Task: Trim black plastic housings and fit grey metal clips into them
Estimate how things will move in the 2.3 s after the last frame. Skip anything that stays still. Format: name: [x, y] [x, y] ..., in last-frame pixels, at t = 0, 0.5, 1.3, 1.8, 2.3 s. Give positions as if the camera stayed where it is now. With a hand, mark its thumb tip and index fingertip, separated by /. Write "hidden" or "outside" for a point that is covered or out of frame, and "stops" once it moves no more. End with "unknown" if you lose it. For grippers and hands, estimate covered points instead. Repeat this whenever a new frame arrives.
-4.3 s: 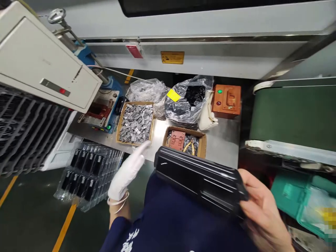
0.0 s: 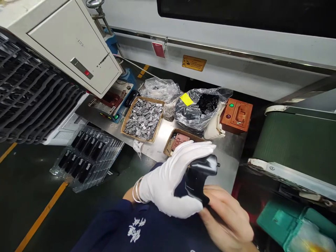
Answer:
black plastic housing: [200, 178] [199, 171] [208, 172] [209, 169] [219, 177]
left hand: [206, 207]/[216, 149] [212, 189]/[214, 146] [208, 187]/[223, 150] [195, 165]/[214, 140] [184, 181]/[178, 135]
right hand: [203, 200]/[196, 200] [199, 191]/[193, 198] [205, 192]/[201, 194] [213, 194]/[214, 191] [229, 206]/[225, 198]

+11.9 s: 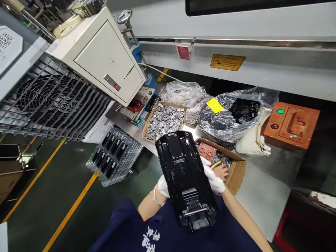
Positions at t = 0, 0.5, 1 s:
black plastic housing: hidden [191, 165] [205, 178]
yellow-handled cutting pliers: hidden [235, 175] [245, 188]

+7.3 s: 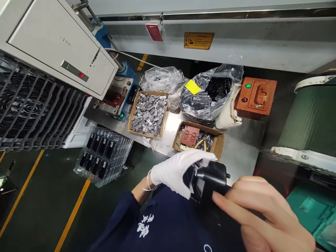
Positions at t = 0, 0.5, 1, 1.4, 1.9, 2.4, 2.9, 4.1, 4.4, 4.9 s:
black plastic housing: [209, 182] [207, 163] [155, 144] [135, 137] [156, 136] [187, 134] [185, 149] [179, 138] [179, 138] [176, 138]
grey metal clip: hidden hidden hidden [155, 108] [169, 115] [210, 138] [212, 155] [181, 143] [180, 144] [177, 143]
left hand: [203, 190]/[210, 157] [182, 162]/[199, 140] unknown
right hand: [245, 222]/[210, 196] [232, 172]/[211, 176] [184, 124]/[180, 130] [151, 106]/[153, 107] [170, 114]/[171, 115] [215, 144]/[209, 139] [219, 160]/[215, 155] [185, 144]/[183, 148] [185, 146]/[183, 146] [180, 145]/[179, 146]

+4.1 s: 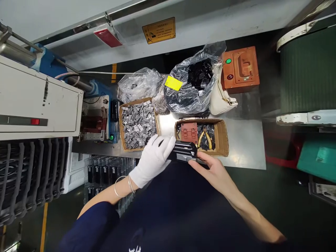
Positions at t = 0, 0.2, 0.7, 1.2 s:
black plastic housing: [180, 151] [179, 151] [176, 151] [164, 145]
grey metal clip: [184, 157] [183, 158] [179, 157] [166, 149]
left hand: [168, 153]/[174, 138] [167, 153]/[174, 138] [163, 153]/[171, 139] [156, 152]/[159, 136]
right hand: [188, 159]/[188, 161] [189, 160]/[187, 159] [183, 160]/[182, 159] [168, 147]/[174, 154]

